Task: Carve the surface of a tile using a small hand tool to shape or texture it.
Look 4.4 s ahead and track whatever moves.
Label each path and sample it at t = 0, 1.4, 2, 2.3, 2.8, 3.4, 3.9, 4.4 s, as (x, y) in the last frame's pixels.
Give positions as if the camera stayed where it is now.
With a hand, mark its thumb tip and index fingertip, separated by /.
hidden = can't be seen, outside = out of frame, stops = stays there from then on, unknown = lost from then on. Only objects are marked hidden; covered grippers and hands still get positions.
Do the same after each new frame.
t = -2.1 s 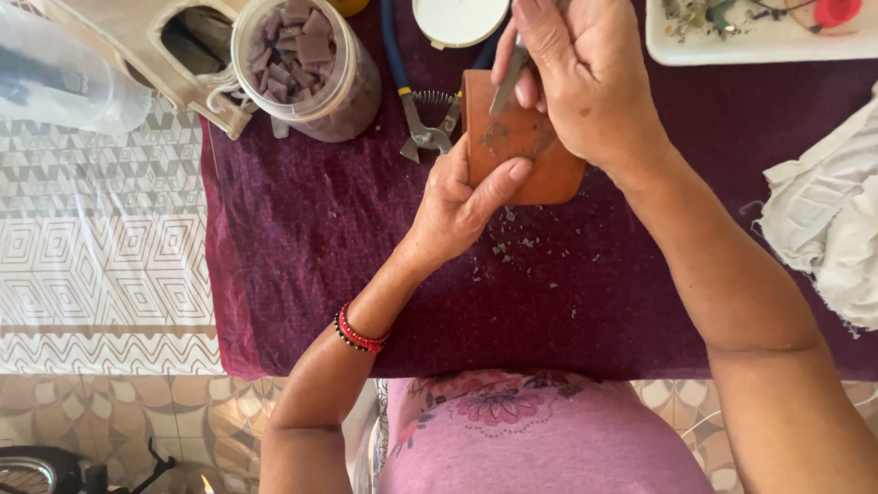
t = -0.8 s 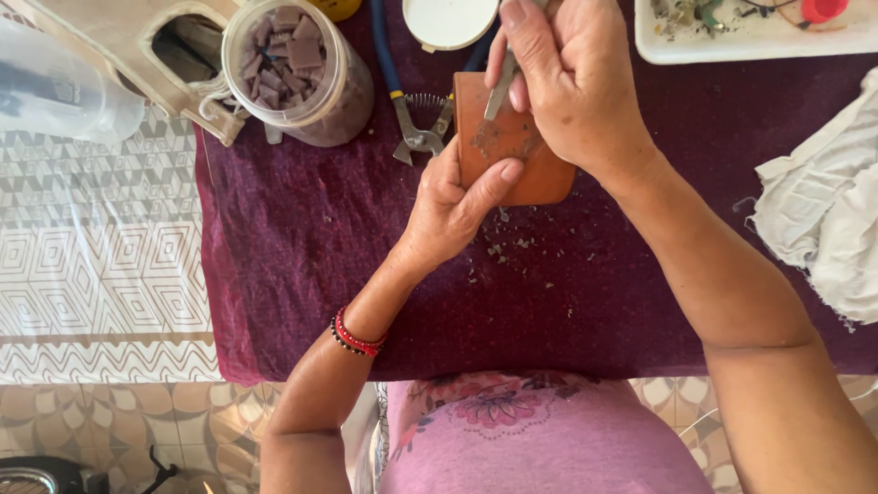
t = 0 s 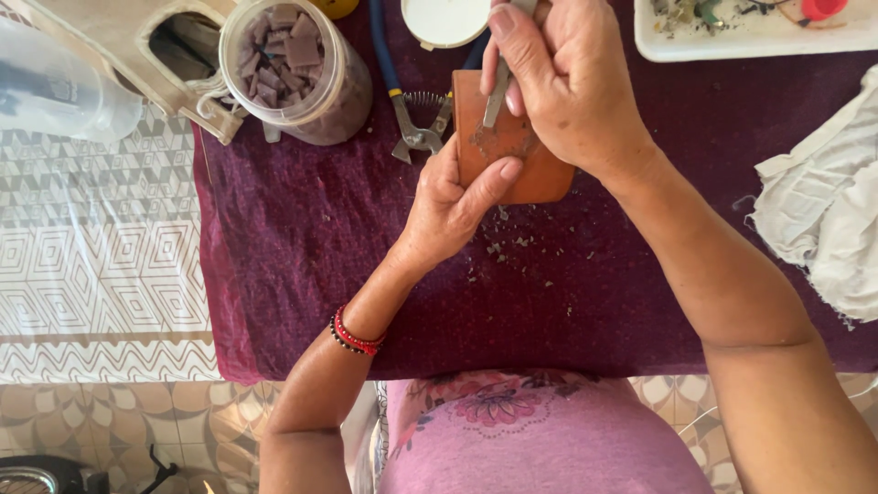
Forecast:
right hand: (491, 3)/(495, 70) (493, 3)/(499, 72) outside/(496, 62) (486, 9)/(497, 88) (494, 14)/(480, 45) (494, 2)/(496, 58) outside/(495, 56) (486, 7)/(494, 79)

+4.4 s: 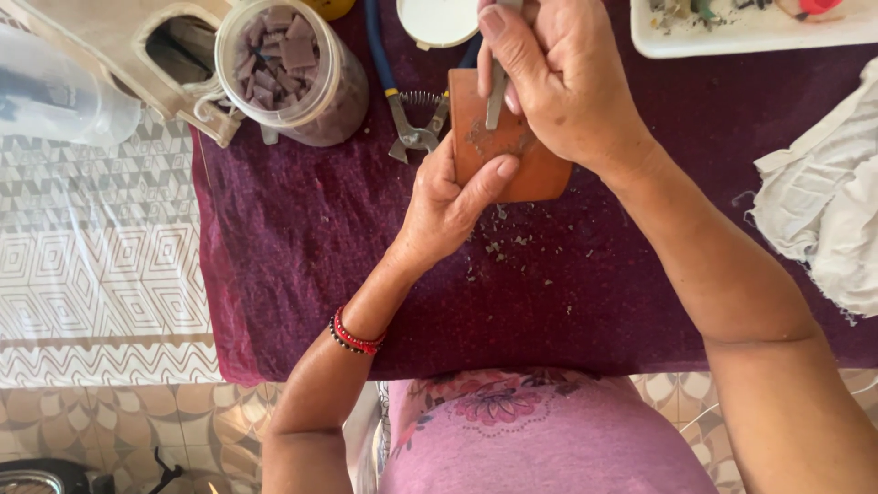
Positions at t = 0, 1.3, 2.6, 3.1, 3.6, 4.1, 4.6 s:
flat metal carving tool: (499, 73) (504, 66) (504, 66) (494, 67) (492, 73) (502, 75) (532, 51)
left hand: (507, 162)/(505, 131) (507, 159)/(503, 132) (509, 160)/(503, 132) (510, 156)/(503, 88) (506, 160)/(502, 130) (508, 160)/(506, 130) (490, 88)/(487, 135)
right hand: (479, 5)/(489, 77) outside/(494, 53) outside/(488, 51) (484, 0)/(481, 77) (479, 11)/(472, 46) (485, 16)/(467, 46) outside/(525, 33)

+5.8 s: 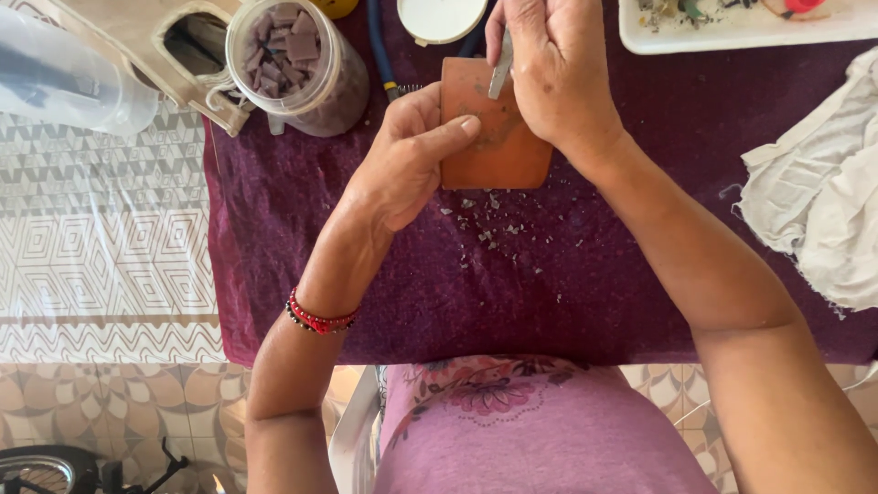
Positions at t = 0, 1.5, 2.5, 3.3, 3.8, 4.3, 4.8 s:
left hand: (477, 121)/(496, 92) (490, 138)/(492, 97) (488, 146)/(484, 128) (407, 103)/(476, 123) (466, 98)/(473, 122) (455, 108)/(455, 137) (453, 151)/(477, 101)
right hand: outside/(496, 45) outside/(494, 59) stops

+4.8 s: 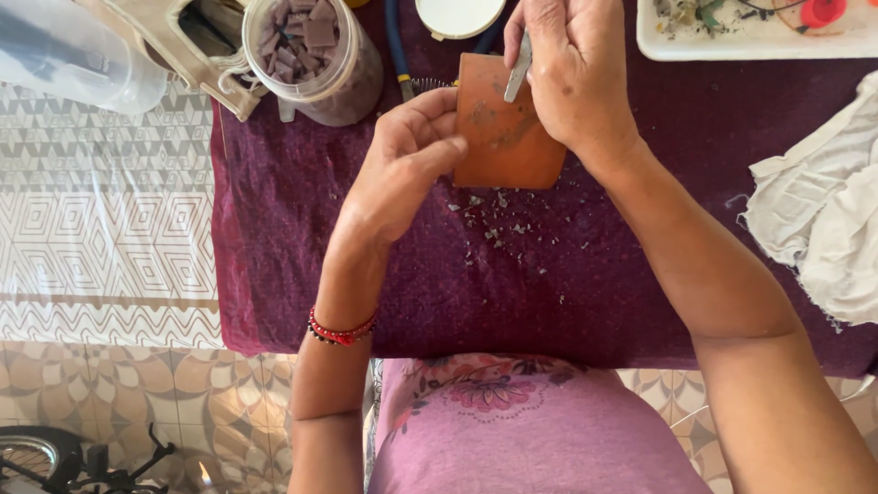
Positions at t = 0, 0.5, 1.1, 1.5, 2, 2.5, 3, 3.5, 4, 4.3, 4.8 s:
left hand: (469, 144)/(495, 95) (489, 88)/(475, 123) (480, 109)/(500, 110) (475, 131)/(506, 90) (482, 93)/(474, 135) (486, 90)/(485, 131) (486, 115)/(506, 100) (483, 128)/(506, 96) (481, 147)/(498, 96) (475, 177)/(497, 99) (472, 113)/(475, 145)
right hand: outside/(514, 60) outside/(514, 59) outside/(513, 52) outside/(514, 51) outside/(516, 44) outside/(515, 35) outside/(514, 37) outside/(513, 60) stops

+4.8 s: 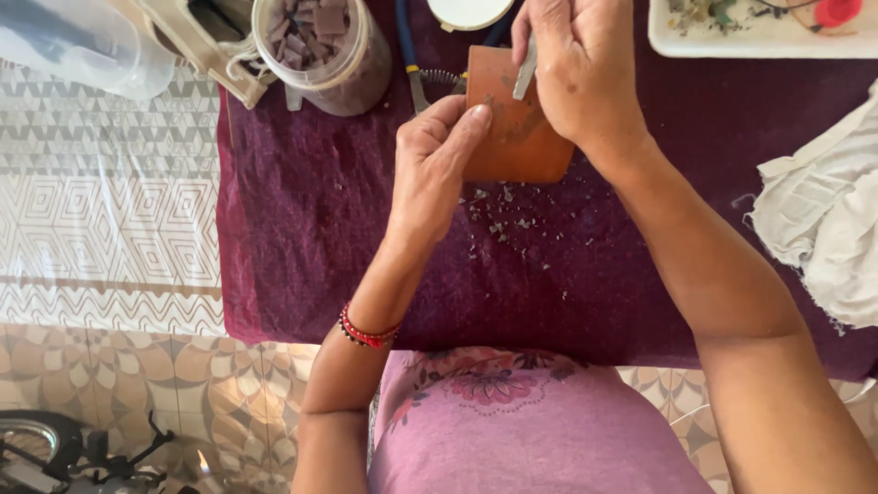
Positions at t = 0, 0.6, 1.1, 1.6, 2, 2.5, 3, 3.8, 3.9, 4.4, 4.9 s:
left hand: (482, 108)/(484, 140) (495, 78)/(465, 137) (493, 106)/(486, 141) (490, 128)/(513, 108) (489, 157)/(505, 104) (475, 129)/(477, 115) (460, 121)/(467, 129) (505, 101)/(508, 99) (501, 111)/(506, 91) (480, 94)/(477, 107) (482, 86)/(515, 71)

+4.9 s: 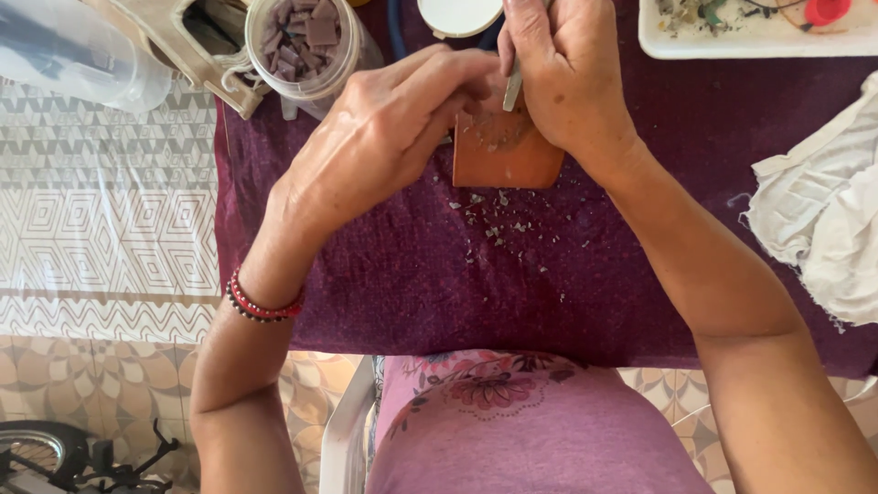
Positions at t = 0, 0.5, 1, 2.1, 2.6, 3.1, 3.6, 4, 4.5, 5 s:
flat metal carving tool: (517, 70) (517, 71) (519, 69) (518, 68) (513, 81) (520, 95) (526, 75) (533, 63) stops
left hand: (468, 90)/(499, 75) (491, 247)/(507, 183) (509, 174)/(471, 125) (523, 212)/(515, 162) (515, 214)/(509, 169) (546, 197)/(518, 141) (538, 175)/(408, 67) (528, 197)/(512, 149) (529, 174)/(505, 128) (487, 161)/(485, 178)
right hand: outside/(509, 42) outside/(503, 49) outside/(510, 62) outside/(515, 71) outside/(511, 66) outside/(508, 61) outside/(514, 68) outside/(519, 55) outside/(516, 62) outside/(525, 65)

